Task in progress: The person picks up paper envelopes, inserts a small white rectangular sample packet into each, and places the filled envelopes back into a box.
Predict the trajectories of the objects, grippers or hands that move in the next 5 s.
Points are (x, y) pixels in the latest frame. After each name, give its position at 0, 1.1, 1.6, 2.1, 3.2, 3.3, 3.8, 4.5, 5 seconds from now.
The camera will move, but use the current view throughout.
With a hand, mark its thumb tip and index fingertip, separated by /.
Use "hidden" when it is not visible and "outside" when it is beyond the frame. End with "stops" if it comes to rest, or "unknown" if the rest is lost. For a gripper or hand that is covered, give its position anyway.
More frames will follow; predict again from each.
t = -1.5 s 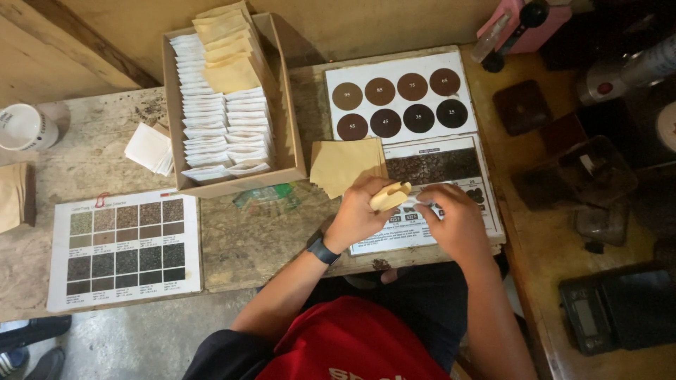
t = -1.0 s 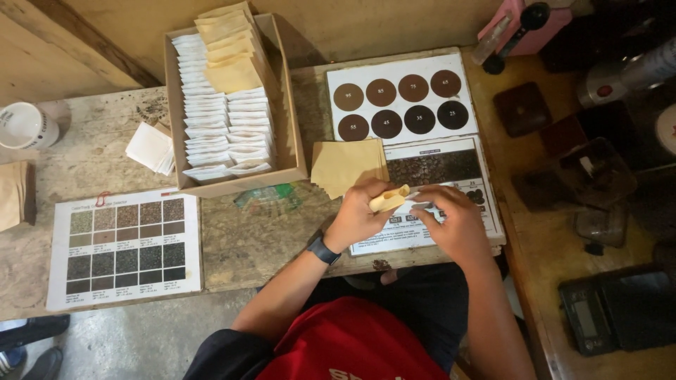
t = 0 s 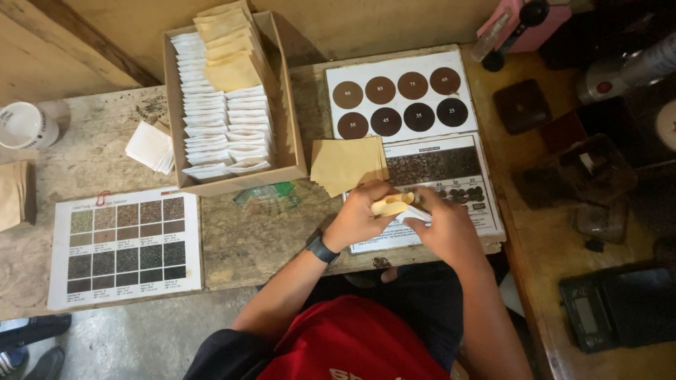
white sample packet: (413, 214) (443, 204) (444, 203) (442, 202) (439, 209) (438, 209) (433, 212) (433, 198) (431, 200)
left hand: (401, 208)/(402, 203) (394, 232)/(405, 184) (390, 233)/(404, 183) (387, 232)/(403, 183) (389, 229)/(401, 181) (389, 228)/(398, 184) (392, 227)/(395, 185) (412, 215)/(393, 185) (415, 214)/(393, 182)
right hand: (406, 222)/(414, 198) (433, 205)/(442, 205) (437, 203)/(448, 200) (436, 200)/(447, 200) (433, 205)/(445, 207) (430, 210)/(444, 202) (430, 212)/(424, 194) (417, 193)/(416, 183) (416, 199)/(431, 191)

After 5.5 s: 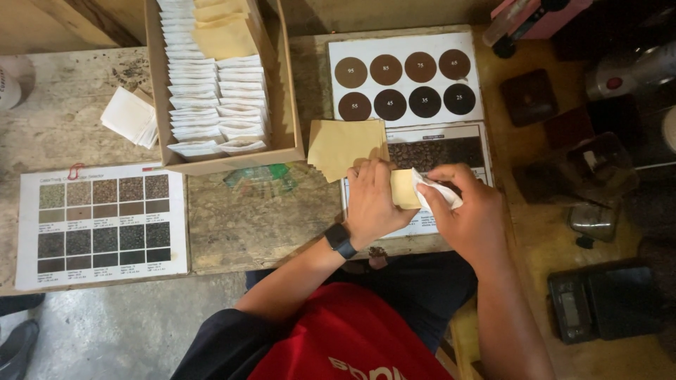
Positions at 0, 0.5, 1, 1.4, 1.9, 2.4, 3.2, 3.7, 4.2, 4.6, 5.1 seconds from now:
tan paper envelope: (402, 189) (402, 188) (402, 188) (403, 189) (402, 188) (403, 188) (398, 187) (401, 196) (384, 207) (379, 203) (358, 166)
white sample packet: (436, 193) (436, 191) (437, 190) (434, 188) (433, 187) (432, 187) (426, 182) (421, 190) (411, 199) (398, 199) (376, 203)
left hand: (416, 203)/(395, 173) (415, 202)/(394, 173) (415, 202)/(394, 173) (416, 202)/(393, 174) (417, 201)/(393, 172) (415, 202)/(393, 174) (415, 196)/(388, 173) (406, 187)/(409, 185) (381, 187)/(386, 190) (375, 186)/(379, 187) (327, 165)/(358, 186)
right hand: (422, 186)/(431, 176) (418, 182)/(416, 175) (423, 183)/(419, 167) (415, 184)/(414, 173) (415, 182)/(414, 181) (416, 184)/(414, 178) (413, 183)/(415, 188) (418, 190)/(413, 189) (409, 202)/(401, 198) (393, 200)/(382, 194) (391, 196)/(377, 186)

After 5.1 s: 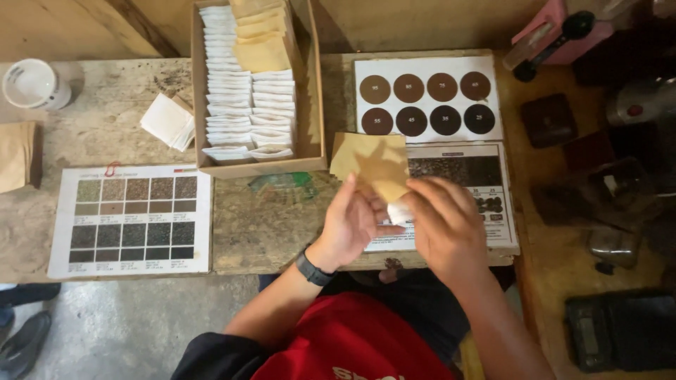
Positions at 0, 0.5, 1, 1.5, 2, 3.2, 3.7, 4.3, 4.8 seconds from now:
tan paper envelope: (384, 176) (335, 194) (318, 179) (286, 185) (267, 188) (272, 33) (268, 57) (264, 61) (264, 61)
white sample packet: (399, 212) (347, 230) (346, 199) (306, 208) hidden hidden hidden hidden hidden
white sample packet: hidden hidden hidden hidden hidden hidden hidden (275, 83) (262, 76)
left hand: (355, 174)/(382, 195) (343, 185)/(354, 171) (337, 207)/(334, 203) (293, 213)/(289, 231) (274, 218)/(282, 238) (263, 81)/(265, 82) (257, 87)/(259, 95) (265, 83)/(261, 83) (252, 76)/(253, 75)
right hand: (414, 207)/(402, 197) (355, 212)/(357, 224) (348, 199)/(346, 205) (331, 219)/(319, 203) (311, 210)/(320, 223) (295, 25)/outside (285, 62)/(274, 55) (277, 65)/(278, 33) (278, 76)/(279, 50)

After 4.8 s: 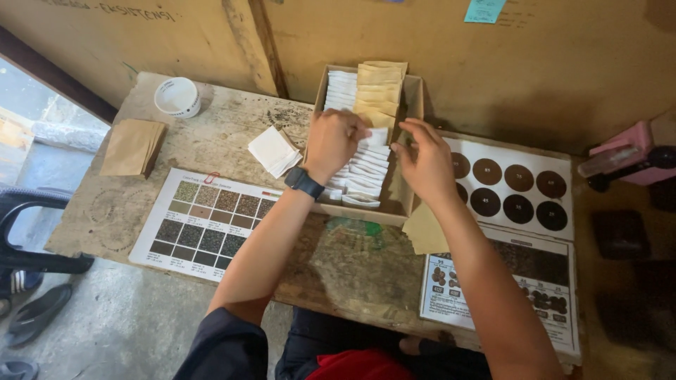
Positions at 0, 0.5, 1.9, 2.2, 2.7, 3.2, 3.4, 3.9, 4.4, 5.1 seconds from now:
tan paper envelope: (427, 229) (427, 229) (427, 229) (427, 229) (448, 225) (447, 225) (446, 224) (449, 227) (485, 263) (484, 282)
white sample packet: (374, 136) (416, 173) (528, 283) (525, 285) (519, 282) (518, 281) (518, 282) (517, 282) (528, 285) (528, 285)
left hand: (365, 134)/(366, 134) (413, 167)/(416, 163) (449, 239)/(447, 235) (443, 244)/(438, 236) (453, 252)/(442, 238) (457, 256)/(442, 238) (461, 257)/(444, 238) (464, 242)/(456, 240) (492, 295)/(493, 290) (514, 314)/(499, 315)
right hand: (395, 142)/(402, 122) (411, 183)/(412, 175) (531, 296)/(554, 288) (524, 297)/(547, 289) (523, 295)/(546, 288) (523, 296)/(545, 290) (522, 296)/(545, 290) (525, 298)/(546, 292) (507, 296)/(506, 287) (503, 326)/(496, 311)

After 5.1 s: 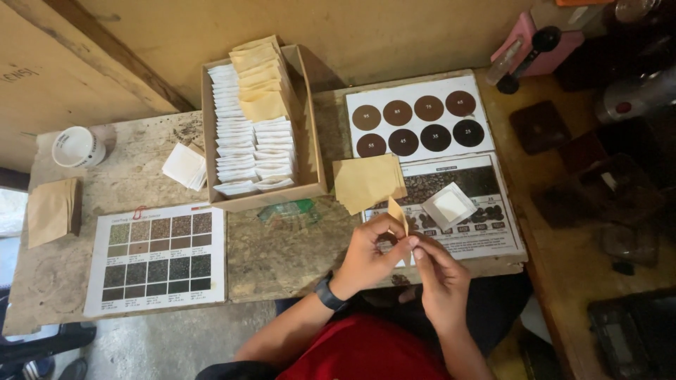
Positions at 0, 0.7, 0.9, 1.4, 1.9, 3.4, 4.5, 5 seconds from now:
tan paper envelope: (398, 218) (376, 259) (378, 250) (399, 235) (413, 244) (398, 233) (404, 232) (405, 227)
white sample packet: (449, 206) (449, 206) (449, 206) (449, 206) (449, 206) (446, 205) (435, 234) (438, 233)
left hand: (415, 238)/(405, 244) (401, 278)/(397, 285) (395, 269)/(394, 277) (411, 279)/(411, 244) (412, 246)/(407, 211) (405, 239)/(389, 207) (402, 239)/(397, 212) (401, 238)/(397, 207)
right hand: (418, 252)/(412, 241) (409, 282)/(417, 275) (404, 279)/(403, 271) (415, 261)/(413, 245) (401, 260)/(403, 241) (439, 216)/(460, 200) (436, 240)/(426, 213) (434, 230)/(421, 213)

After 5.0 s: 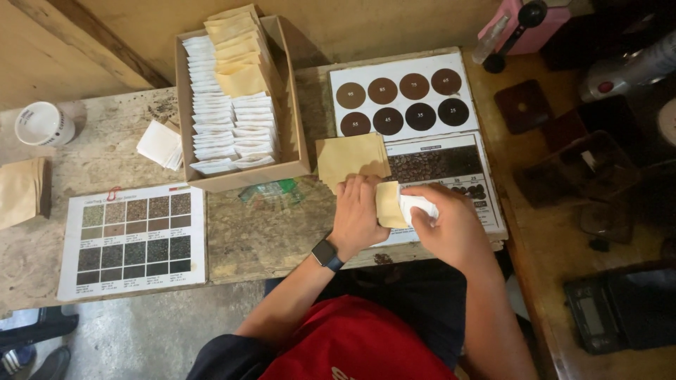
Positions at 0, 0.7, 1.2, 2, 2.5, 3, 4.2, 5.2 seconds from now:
tan paper envelope: (388, 205) (392, 205) (396, 192) (395, 172) (409, 168) (415, 170) (417, 163) (422, 183)
white sample packet: (418, 209) (425, 211) (428, 197) (429, 189) (433, 188) (437, 188) (442, 184) (446, 188)
left hand: (383, 216)/(379, 185) (386, 211)/(384, 182) (411, 207)/(391, 160) (417, 195)/(398, 198) (414, 192)/(411, 201) (421, 193)/(419, 202) (431, 187)/(427, 196) (434, 205)/(416, 153)
right hand: (415, 206)/(402, 189) (414, 203)/(406, 198) (416, 191)/(413, 182) (422, 187)/(417, 180) (430, 181)/(419, 173) (436, 184)/(427, 177) (435, 173)/(435, 175) (435, 186)/(441, 200)

